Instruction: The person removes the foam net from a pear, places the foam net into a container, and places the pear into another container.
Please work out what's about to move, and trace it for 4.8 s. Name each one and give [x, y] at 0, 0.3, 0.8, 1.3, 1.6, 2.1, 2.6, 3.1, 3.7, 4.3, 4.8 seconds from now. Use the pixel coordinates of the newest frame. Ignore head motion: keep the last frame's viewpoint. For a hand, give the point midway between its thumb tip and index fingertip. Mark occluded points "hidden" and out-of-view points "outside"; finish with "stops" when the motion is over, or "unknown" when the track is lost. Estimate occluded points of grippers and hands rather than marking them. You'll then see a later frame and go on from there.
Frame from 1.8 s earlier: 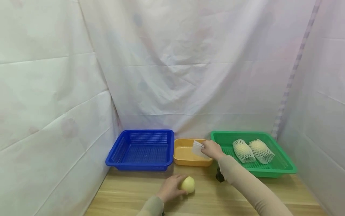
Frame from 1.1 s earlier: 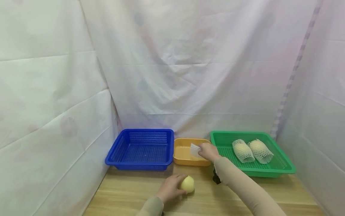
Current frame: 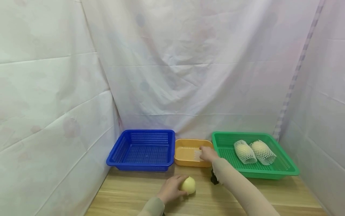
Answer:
bare yellow pear: [188, 185] [188, 185] [188, 185] [188, 185] [188, 185] [188, 185] [188, 185] [189, 185] [189, 183] [190, 180] [190, 173]
left hand: [188, 186] [188, 186] [188, 186] [188, 186] [188, 186] [188, 185] [188, 186] [189, 186] [189, 184] [190, 182] [190, 175]
right hand: [201, 153] [202, 151] [201, 150] [206, 150] [214, 154] [222, 165] [223, 169] stops

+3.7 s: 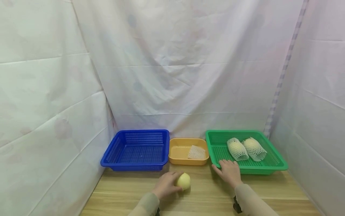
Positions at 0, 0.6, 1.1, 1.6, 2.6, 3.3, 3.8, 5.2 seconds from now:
bare yellow pear: [183, 181] [184, 178] [184, 171] [184, 167] [178, 155] [169, 148] [164, 145] [154, 148]
left hand: [183, 182] [184, 180] [184, 173] [183, 168] [177, 156] [169, 148] [163, 145] [154, 148]

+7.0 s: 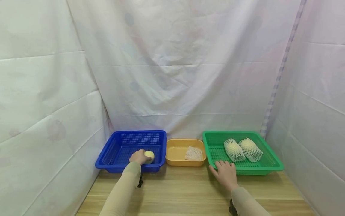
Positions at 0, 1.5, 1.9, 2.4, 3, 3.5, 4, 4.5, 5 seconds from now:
left hand: [147, 157] [147, 157] [148, 158] [148, 157] [148, 157] [149, 157] [148, 157] [147, 154] [154, 148]

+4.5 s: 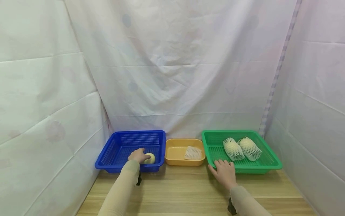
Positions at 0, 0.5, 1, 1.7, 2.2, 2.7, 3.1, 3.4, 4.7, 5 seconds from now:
left hand: [146, 154] [153, 148] [161, 155] [162, 166] stops
right hand: [212, 167] [212, 168] [212, 168] [212, 166] [212, 166] [212, 166] [212, 167] [215, 160] [232, 142] [231, 143]

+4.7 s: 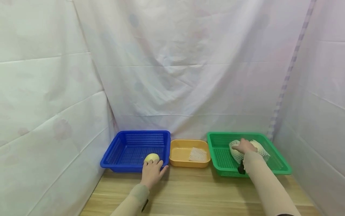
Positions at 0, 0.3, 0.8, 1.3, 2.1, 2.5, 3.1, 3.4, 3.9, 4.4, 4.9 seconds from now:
pear in white foam net: [239, 152] [238, 152] [238, 152] [236, 153] [234, 154] [233, 155] [230, 154] stops
right hand: [238, 144] [237, 146] [236, 147] [236, 148] [235, 152] [232, 152] [231, 155] [229, 155] [228, 157] [227, 157] [230, 155]

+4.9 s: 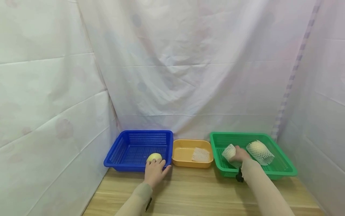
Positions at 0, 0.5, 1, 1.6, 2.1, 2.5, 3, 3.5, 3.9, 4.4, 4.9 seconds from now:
pear in white foam net: [233, 155] [234, 153] [234, 151] [234, 149] [232, 145] [228, 145] [221, 145] [212, 151] [207, 158] [203, 166] [199, 172]
right hand: [233, 156] [234, 153] [234, 150] [233, 148] [230, 144] [225, 142] [219, 143] [210, 150] [203, 155] [200, 164] [197, 172]

